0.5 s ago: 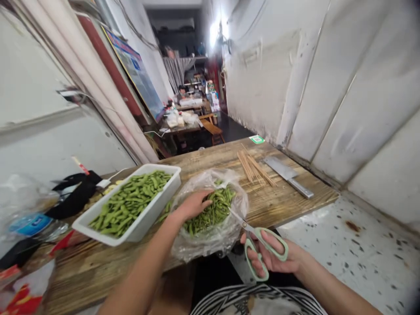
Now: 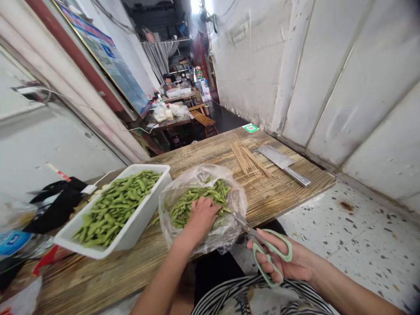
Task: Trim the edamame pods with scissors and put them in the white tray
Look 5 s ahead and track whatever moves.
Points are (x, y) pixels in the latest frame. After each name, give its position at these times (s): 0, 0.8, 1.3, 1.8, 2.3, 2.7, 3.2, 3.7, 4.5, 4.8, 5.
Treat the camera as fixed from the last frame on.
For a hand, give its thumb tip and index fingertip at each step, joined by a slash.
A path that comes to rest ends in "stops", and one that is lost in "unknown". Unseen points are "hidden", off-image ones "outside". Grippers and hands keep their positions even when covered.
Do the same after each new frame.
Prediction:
green-handled scissors: (261, 244) (256, 235) (235, 233) (233, 233) (238, 231) (236, 232) (246, 233) (240, 228) stops
handful of edamame pods: hidden hidden (207, 217) (206, 213) (207, 210) (208, 211) (208, 208) (207, 205) (207, 211) (203, 208) (206, 208)
left hand: (217, 215)/(222, 210) (210, 207)/(206, 195) (210, 213)/(208, 210) (211, 214)/(209, 211) (207, 210)/(202, 211) (207, 211)/(202, 212) (207, 204)/(207, 201) (216, 203)/(213, 204) (217, 209)/(215, 208) (211, 202)/(208, 202) (210, 204)/(207, 204)
right hand: (257, 229)/(249, 246) (247, 248)/(246, 238) (227, 247)/(235, 240) (226, 241)/(231, 240) (231, 239)/(230, 239) (228, 240)/(235, 243) (239, 229)/(237, 240) (231, 235)/(235, 236) (229, 235)/(234, 236) (231, 234)/(229, 236) (229, 235)/(229, 237)

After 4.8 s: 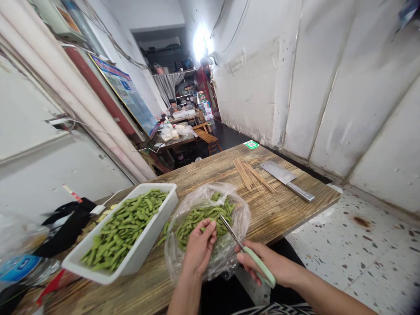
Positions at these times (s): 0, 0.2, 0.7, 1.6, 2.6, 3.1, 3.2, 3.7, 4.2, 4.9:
left hand: (217, 221)/(214, 220) (216, 223)/(212, 223) (220, 224)/(214, 227) (217, 234)/(217, 235) (223, 228)/(221, 229) (218, 225)/(216, 224) (219, 225)/(217, 224) (199, 223)/(199, 222) (206, 227)/(207, 227) (221, 227)/(219, 232)
right hand: (237, 255)/(236, 258) (236, 256)/(235, 259) (233, 257)/(238, 261) (240, 261)/(242, 263) (234, 256)/(243, 262) (238, 259)/(237, 258) (237, 265)/(237, 260) (240, 261)/(240, 261) (240, 261)/(241, 262) (237, 259)/(237, 259)

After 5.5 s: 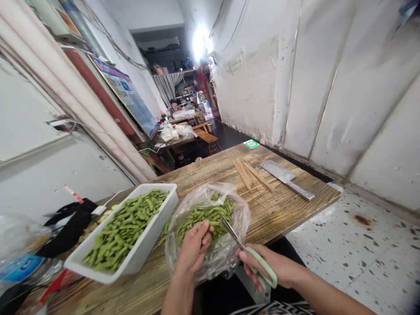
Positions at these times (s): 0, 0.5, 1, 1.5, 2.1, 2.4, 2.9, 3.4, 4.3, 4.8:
green-handled scissors: (249, 252) (243, 251) (245, 251) (244, 253) (240, 254) (239, 253) (248, 257) (245, 258) (242, 257) (240, 257)
handful of edamame pods: (211, 228) (218, 231) (109, 200) hidden hidden hidden hidden hidden hidden hidden
left hand: (212, 222)/(210, 227) (217, 230)/(216, 235) (123, 195)/(121, 196) (133, 194)/(134, 194) (134, 196)/(136, 199) (137, 190)/(139, 189) (202, 235)/(207, 234) (213, 235)/(211, 233) (211, 233)/(212, 228) (216, 238)/(218, 246)
right hand: (239, 252)/(243, 264) (234, 254)/(241, 261) (235, 257)/(238, 260) (234, 262)/(238, 264) (230, 265)/(234, 265) (231, 263)/(236, 265) (242, 241)/(237, 261) (237, 272)/(237, 266) (233, 272)/(234, 266) (234, 274)/(233, 262)

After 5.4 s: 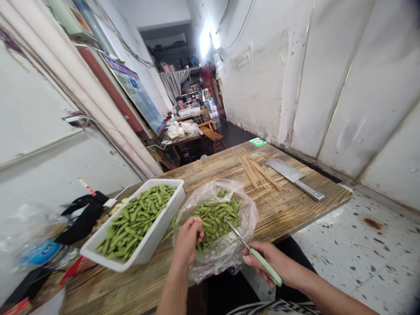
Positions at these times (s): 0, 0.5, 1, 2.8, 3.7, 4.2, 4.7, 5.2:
left hand: (203, 222)/(206, 223) (212, 225)/(212, 223) (227, 230)/(225, 235) unknown

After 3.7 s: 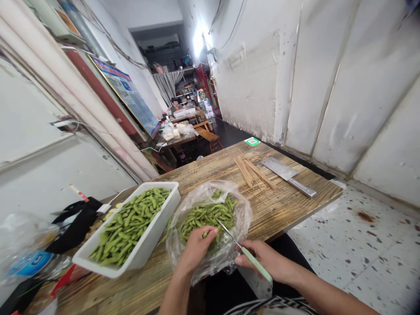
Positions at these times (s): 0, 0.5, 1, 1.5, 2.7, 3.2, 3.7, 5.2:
green-handled scissors: (244, 250) (244, 248) (244, 251) (244, 250) (247, 246) (246, 247) (254, 240) (257, 241)
handful of edamame pods: (210, 233) (206, 230) (208, 231) (210, 233) (207, 226) (204, 226) hidden (206, 219)
left hand: (219, 228)/(219, 238) (217, 224)/(217, 233) (217, 223)/(211, 230) (217, 225)/(213, 234) (221, 222)/(221, 223) (218, 221)/(219, 229) (223, 219)/(225, 219) (216, 214)/(217, 219)
right hand: (235, 262)/(240, 263) (236, 254)/(239, 258) (235, 255)/(234, 257) (235, 252)/(240, 260) (239, 260)/(240, 254) (240, 260)/(240, 255) (245, 248)/(248, 248) (247, 250)/(250, 249)

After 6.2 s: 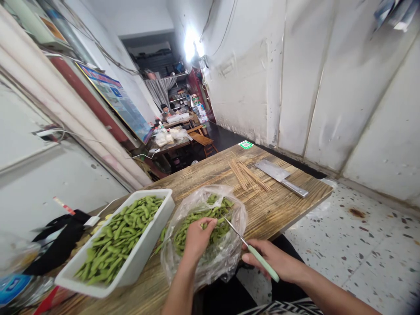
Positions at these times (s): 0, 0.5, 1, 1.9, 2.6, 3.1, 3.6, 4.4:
green-handled scissors: (251, 249) (245, 248) (243, 251) (258, 243) (245, 248) (247, 247) (251, 244) (258, 249)
handful of edamame pods: (205, 225) (205, 232) (209, 235) hidden (210, 228) (114, 248) hidden hidden
left hand: (216, 220)/(217, 222) (217, 225)/(218, 229) (220, 227)/(221, 228) (229, 212)/(230, 215) (222, 225)/(222, 233) (128, 235)/(132, 233) (133, 210)/(128, 204) (222, 222)/(223, 219)
right hand: (243, 257)/(244, 259) (238, 256)/(240, 260) (234, 257)/(239, 261) (249, 248)/(249, 249) (236, 260)/(239, 259) (239, 255)/(241, 257) (244, 250)/(246, 253) (250, 249)/(251, 260)

